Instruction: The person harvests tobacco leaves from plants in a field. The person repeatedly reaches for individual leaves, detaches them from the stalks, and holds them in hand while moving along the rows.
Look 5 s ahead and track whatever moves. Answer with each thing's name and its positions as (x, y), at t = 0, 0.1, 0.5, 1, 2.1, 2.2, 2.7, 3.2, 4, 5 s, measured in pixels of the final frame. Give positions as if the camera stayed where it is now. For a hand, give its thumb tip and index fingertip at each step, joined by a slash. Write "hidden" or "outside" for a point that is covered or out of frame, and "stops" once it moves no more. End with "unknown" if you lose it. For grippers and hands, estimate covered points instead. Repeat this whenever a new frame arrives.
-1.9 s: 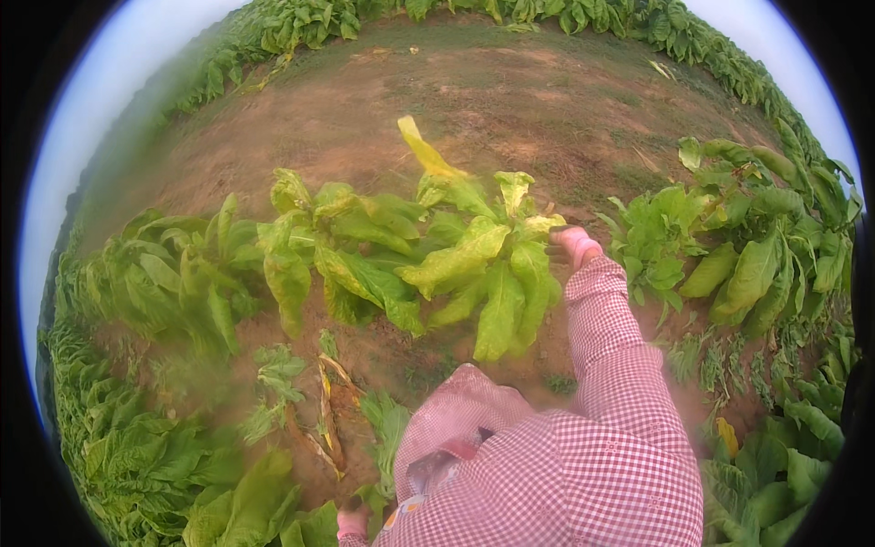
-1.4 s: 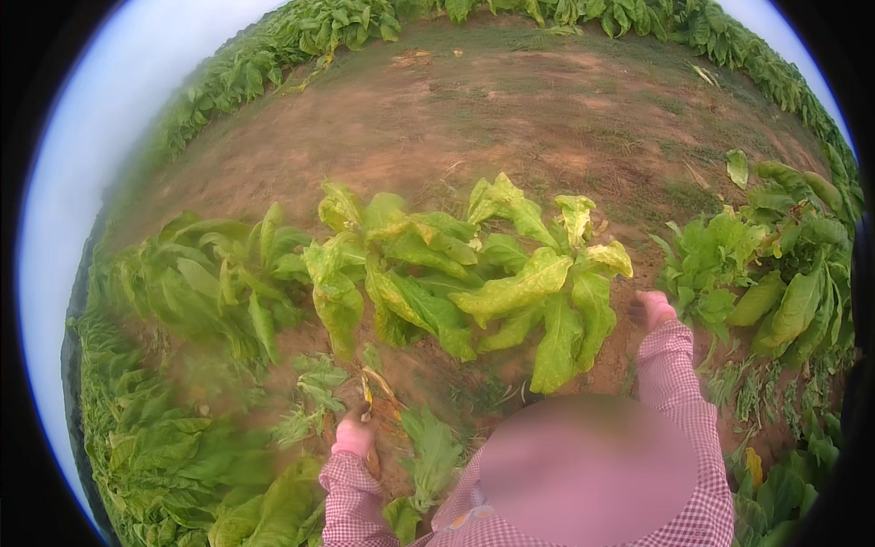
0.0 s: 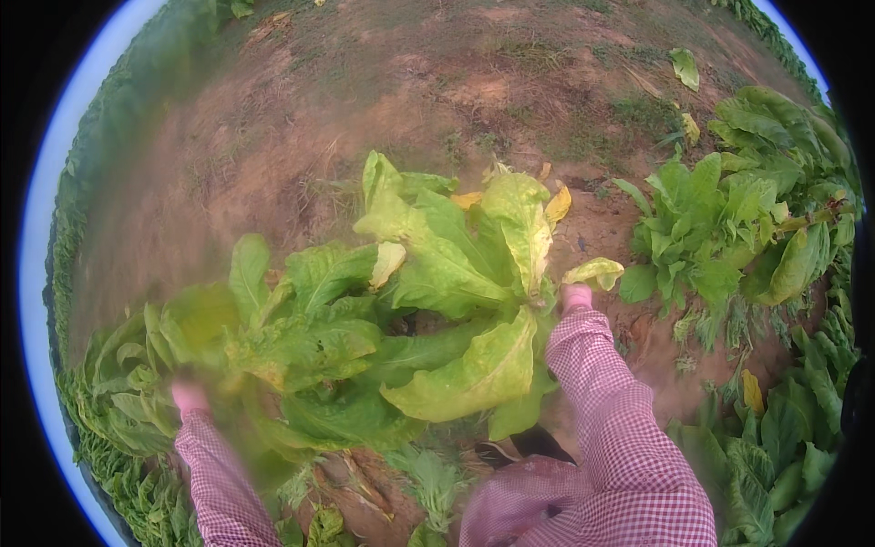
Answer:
small pale yellow-green leaf: (595, 272) (583, 237) (581, 270) (569, 198) (608, 223) (631, 271) (283, 194) hidden hidden hidden
long yellow-green tobacco leaf: (202, 317) (202, 317) (202, 317) (202, 317) (202, 317) (202, 317) (202, 317) (243, 306) (150, 241) (276, 195)
left hand: (201, 370)/(189, 359) (203, 370)/(192, 359) (198, 360)/(189, 350) (200, 358)/(192, 350) (212, 353)/(203, 346) (214, 347)/(207, 339) (247, 379)/(234, 359) (254, 374)/(247, 354) (245, 378)/(229, 347) (243, 371)/(231, 340)
right hand: (554, 293)/(560, 286) (555, 290)/(561, 283) (527, 296)/(524, 285) (562, 236)/(570, 235) (563, 284)/(568, 274) (568, 287)/(580, 278) (297, 232)/(308, 161) (273, 309)/(278, 299) (170, 220)/(189, 206) (290, 444)/(295, 415)

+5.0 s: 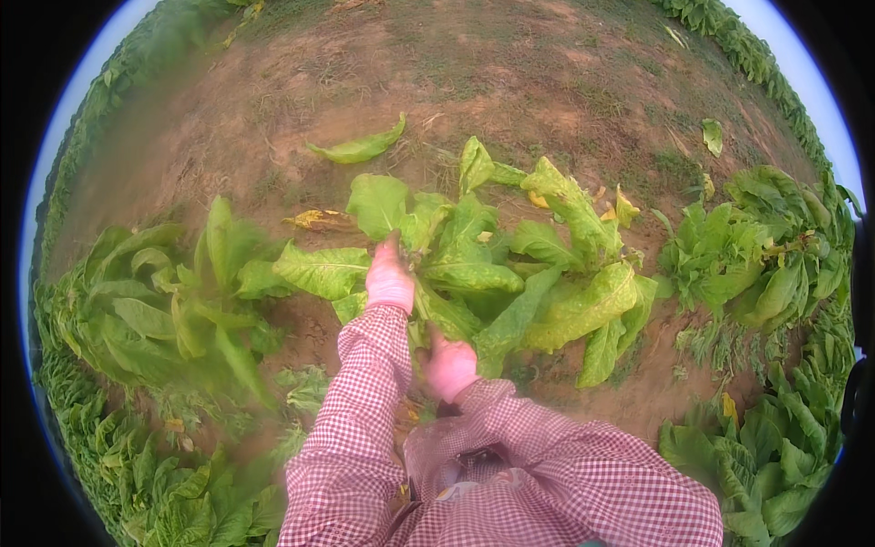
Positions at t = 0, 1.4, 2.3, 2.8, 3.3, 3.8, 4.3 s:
crumpled green tobacco leaves: hidden (401, 417) (412, 495) (331, 546) outside (264, 431) (284, 180)
left hand: (397, 266)/(390, 233) (359, 412)/(351, 405) (429, 499)/(415, 480) outside/(333, 537) outside outside (327, 534)/(314, 524)
right hand: (423, 353)/(435, 323) (538, 400)/(536, 382) (445, 513)/(439, 494) outside/(360, 537) outside/(361, 544) (298, 445)/(287, 424) (435, 269)/(452, 260)

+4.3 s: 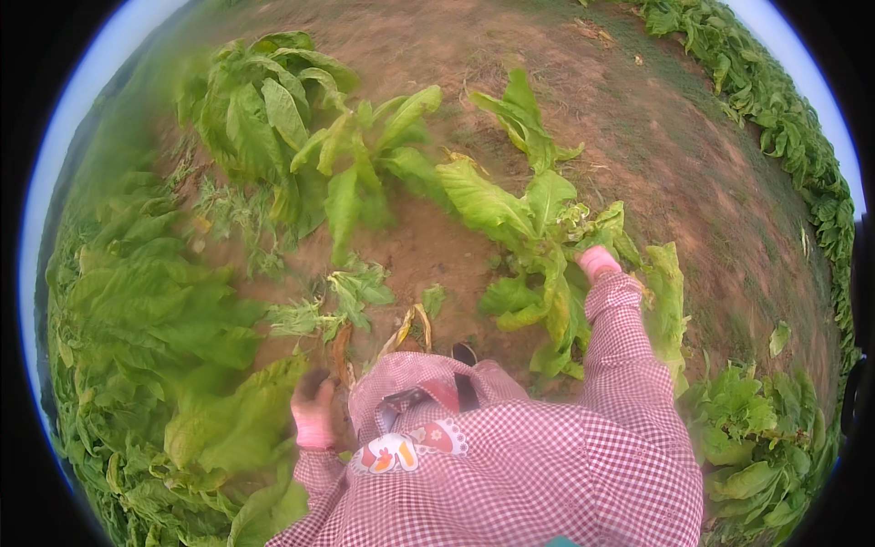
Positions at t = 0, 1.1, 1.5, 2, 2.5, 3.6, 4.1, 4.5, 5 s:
green tobacco leaf: hidden (421, 298) (468, 101) hidden hidden hidden hidden hidden hidden
left hand: (330, 383)/(320, 367) (345, 442)/(331, 435) (334, 433)/(324, 427) (306, 459)/(301, 454) (301, 478)/(298, 476) (221, 461)/(220, 470) (203, 482)/(200, 486) (223, 484)/(225, 485) (238, 520)/(250, 521)
right hand: (573, 252)/(582, 257) (422, 280)/(420, 288) (541, 67)/(524, 75) (421, 276)/(431, 276) (378, 317)/(378, 303) (305, 273)/(307, 268) (269, 269)/(273, 267) (290, 271)/(295, 265) (212, 306)/(218, 300)

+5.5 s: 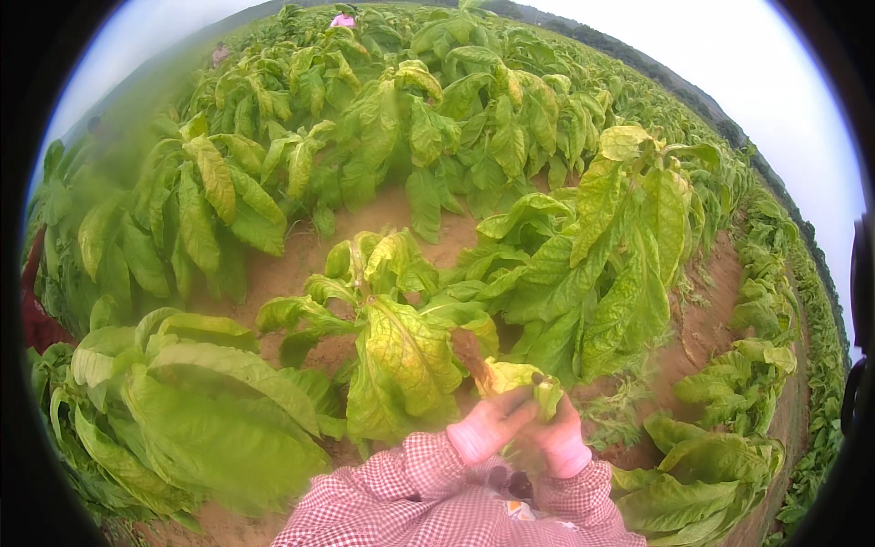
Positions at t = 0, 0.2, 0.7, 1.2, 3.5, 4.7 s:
yellowish leaf with brown tip: (514, 379) (536, 405) (585, 447) (568, 444) outside hidden
left hand: (535, 410)/(540, 392) (512, 377)/(511, 355) (403, 263)/(377, 245) (378, 302)/(369, 280) (564, 476)/(591, 461) (585, 447)/(597, 438)
right hand: (516, 418)/(538, 381) (546, 427)/(560, 408) (572, 452)/(586, 442) (562, 454)/(575, 444) outside outside

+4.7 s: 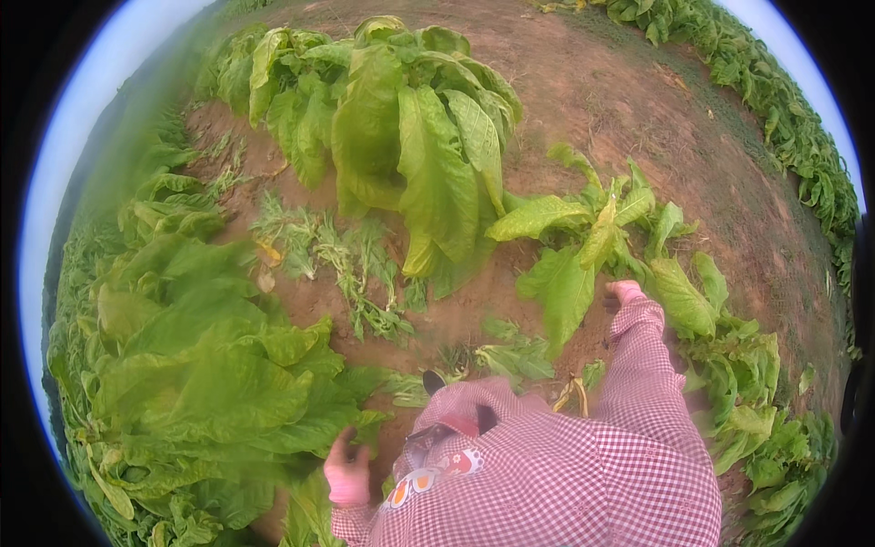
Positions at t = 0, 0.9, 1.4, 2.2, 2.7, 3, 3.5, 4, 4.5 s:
bunch of light green tobacco leaves: (536, 217) (536, 217) (536, 217) (536, 217) (536, 217) (535, 223) (538, 259) (521, 266) (561, 193)
left hand: (363, 451)/(350, 432) (352, 356)/(349, 337) (368, 341)/(362, 323) (379, 343)/(370, 329) (391, 347)/(384, 331) (394, 334)/(386, 317) (397, 341)/(391, 326) (391, 338)/(388, 325) (396, 331)/(392, 317)
right hand: (606, 282)/(606, 287) (618, 244)/(616, 237) (607, 228)/(610, 227) (607, 241)/(611, 244) (594, 269)/(601, 271) (606, 198)/(598, 214) (593, 247)/(590, 253) (576, 257)/(573, 256) (605, 146)/(616, 158)

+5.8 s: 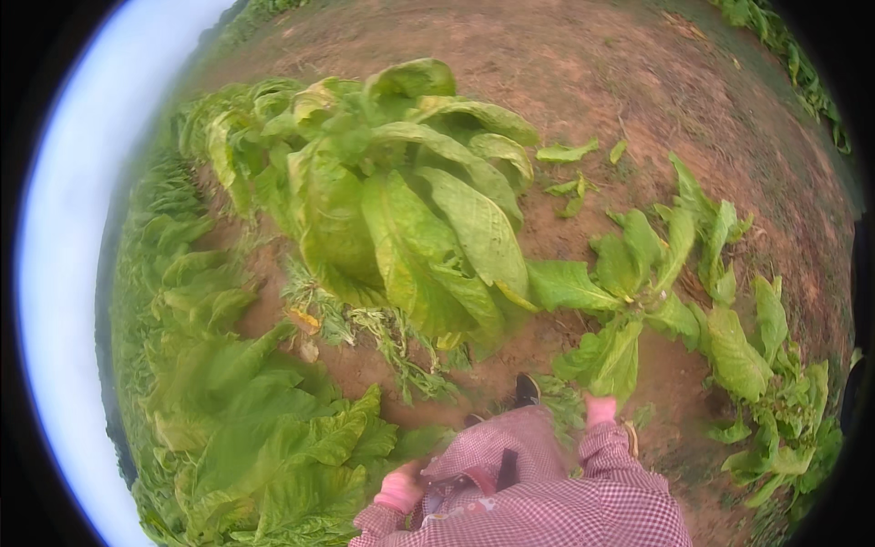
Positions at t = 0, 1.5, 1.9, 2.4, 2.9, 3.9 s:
rounded green tobacco leaf: hidden (151, 498) (151, 498) (157, 506) (180, 493) (235, 384)
left hand: (431, 477)/(427, 460) (308, 540)/(299, 537) outside (183, 535)/outside (183, 528)/(186, 537) (239, 460)/(231, 446)
right hand: (584, 393)/(598, 399) (357, 429)/(360, 410) (338, 406)/(339, 394) (350, 355)/(351, 343) (346, 378)/(345, 372) (242, 457)/(236, 444)

